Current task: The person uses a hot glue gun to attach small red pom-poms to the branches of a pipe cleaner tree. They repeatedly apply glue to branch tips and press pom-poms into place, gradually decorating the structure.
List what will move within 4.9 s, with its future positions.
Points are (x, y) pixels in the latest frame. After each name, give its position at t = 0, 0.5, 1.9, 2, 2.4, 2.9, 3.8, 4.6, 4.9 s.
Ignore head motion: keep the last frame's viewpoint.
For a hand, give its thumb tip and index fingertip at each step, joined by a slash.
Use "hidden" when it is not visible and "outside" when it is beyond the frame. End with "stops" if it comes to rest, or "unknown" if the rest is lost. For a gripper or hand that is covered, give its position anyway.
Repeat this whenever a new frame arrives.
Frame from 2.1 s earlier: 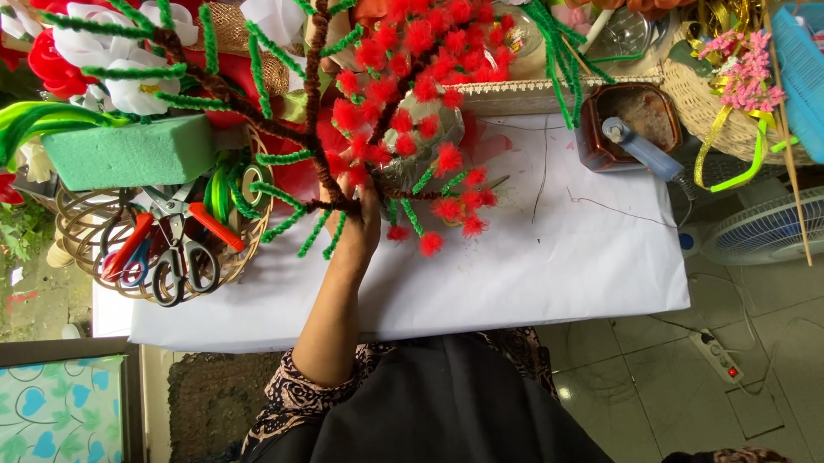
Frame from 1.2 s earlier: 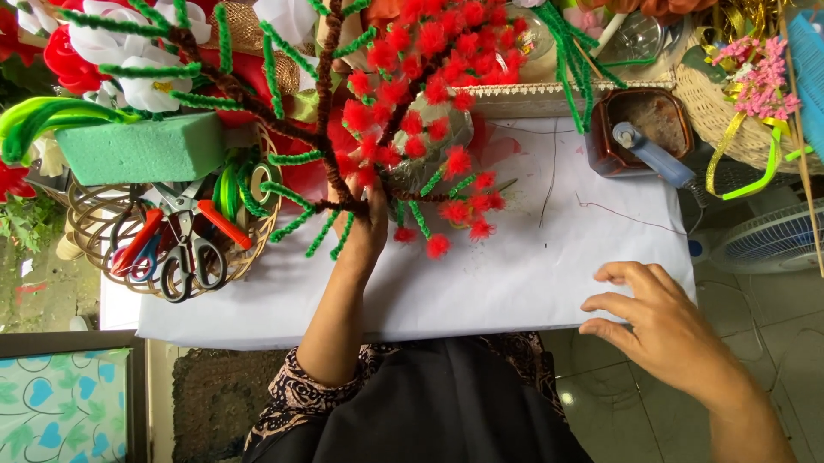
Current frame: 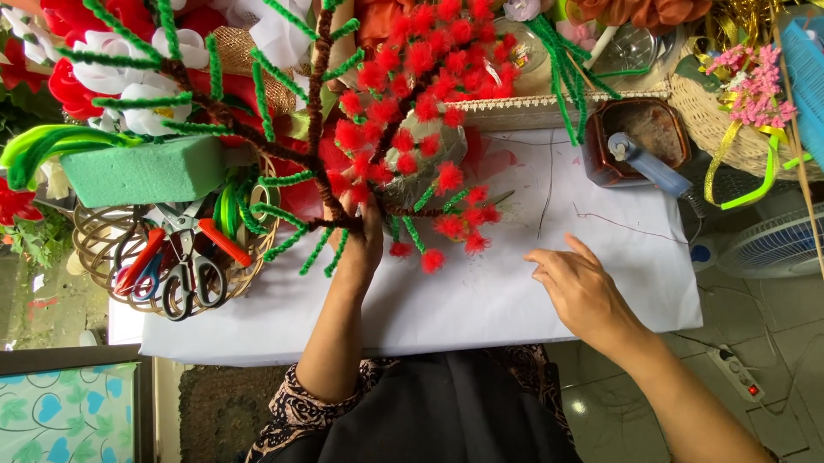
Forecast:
right hand: (536, 277)/(528, 260) (509, 221)/(521, 225) (522, 321)/(501, 333) (530, 283)/(494, 276) (511, 270)/(504, 251) (478, 310)/(464, 282) (518, 225)/(516, 209) (490, 75)/(494, 67) (493, 59)/(497, 58)

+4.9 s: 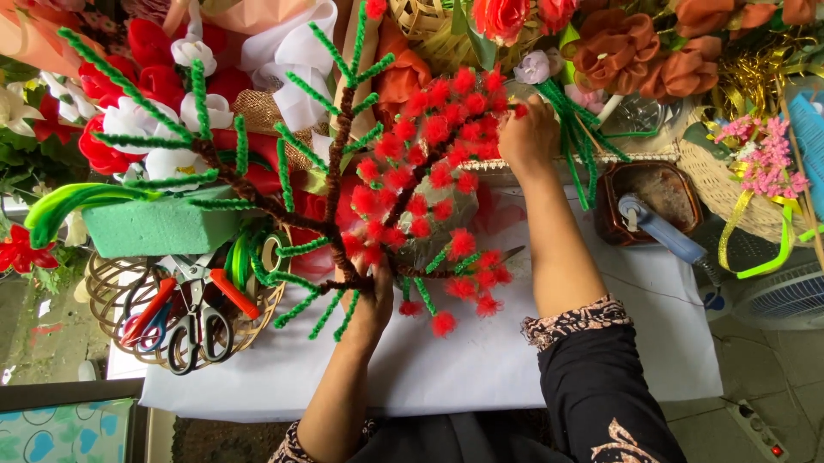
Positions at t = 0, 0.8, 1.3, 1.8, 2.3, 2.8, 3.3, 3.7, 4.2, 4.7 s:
small red pom-pom: hidden hidden hidden hidden (547, 147) (551, 228) (524, 256) (489, 284) (467, 282) (464, 278)
left hand: (382, 254)/(384, 265) (378, 256)/(385, 247) (381, 254)/(388, 245) (382, 255)/(387, 247) (384, 255)/(388, 263) stops
right hand: (505, 118)/(509, 117) (540, 107)/(522, 86) (532, 110)/(521, 112) (544, 101)/(541, 104) (556, 156)/(565, 146) (568, 230)/(569, 215) (531, 258)/(540, 251) (503, 284)/(507, 282) (480, 273)/(476, 275) (478, 272)/(474, 272)

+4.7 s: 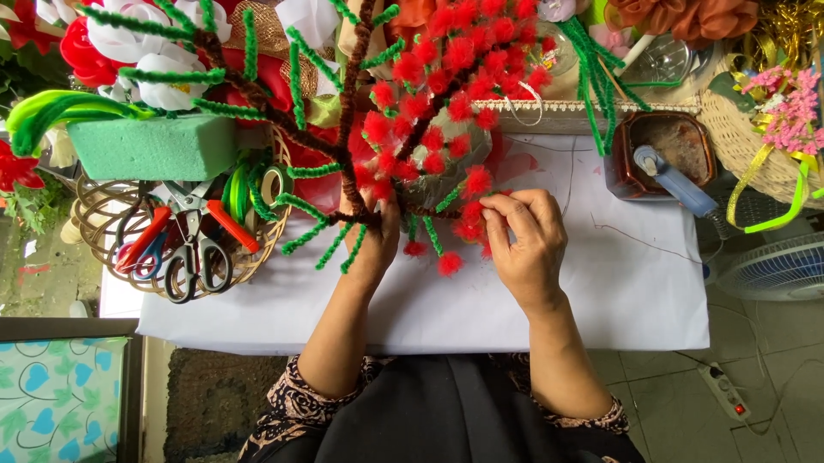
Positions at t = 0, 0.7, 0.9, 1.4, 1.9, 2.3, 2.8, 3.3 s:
right hand: (489, 205)/(484, 204) (478, 207)/(481, 207) (483, 214)/(485, 211) (461, 226)/(474, 226) (485, 229)/(485, 232) (500, 282)/(499, 294) (492, 233)/(496, 234) (475, 221)/(483, 219)

